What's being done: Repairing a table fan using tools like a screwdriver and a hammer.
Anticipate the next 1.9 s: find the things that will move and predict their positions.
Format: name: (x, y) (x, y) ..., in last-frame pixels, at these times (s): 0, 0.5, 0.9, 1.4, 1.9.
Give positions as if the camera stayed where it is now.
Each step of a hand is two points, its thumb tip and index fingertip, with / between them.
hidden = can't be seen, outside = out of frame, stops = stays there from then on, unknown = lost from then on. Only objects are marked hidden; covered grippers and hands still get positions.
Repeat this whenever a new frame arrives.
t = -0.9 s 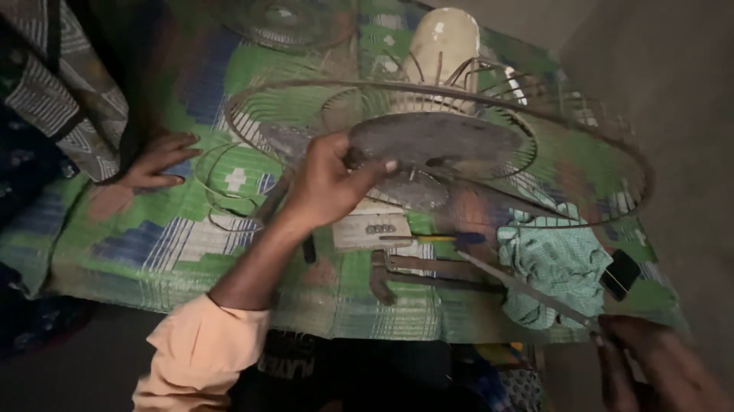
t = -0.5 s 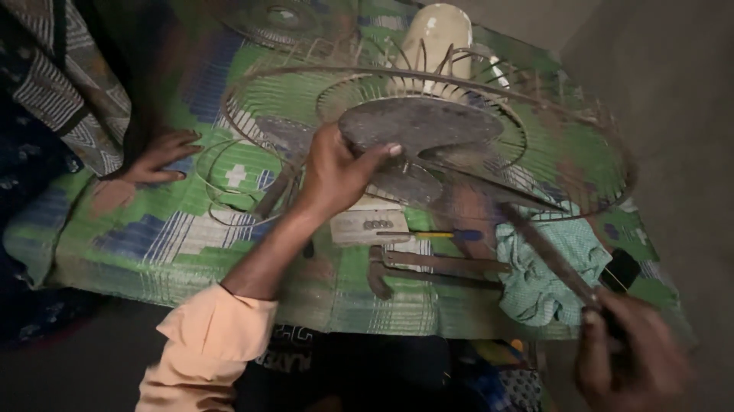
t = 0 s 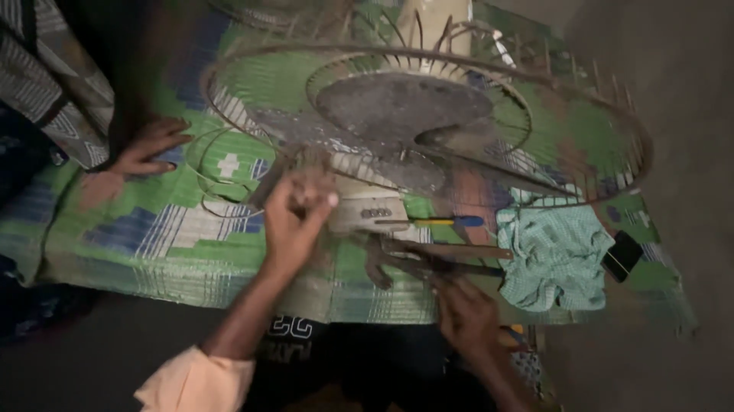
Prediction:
flat metal file: (411, 260) (454, 296) (442, 280) (440, 274) (579, 321)
left hand: (327, 199)/(311, 181) (361, 173)/(338, 143) (340, 123)/(309, 89) (306, 154)/(303, 159) (224, 127)/(195, 110)
right hand: (448, 299)/(442, 286) (462, 308)/(469, 296) (453, 305)/(456, 297) (451, 306)/(454, 297) (524, 300)/(525, 285)

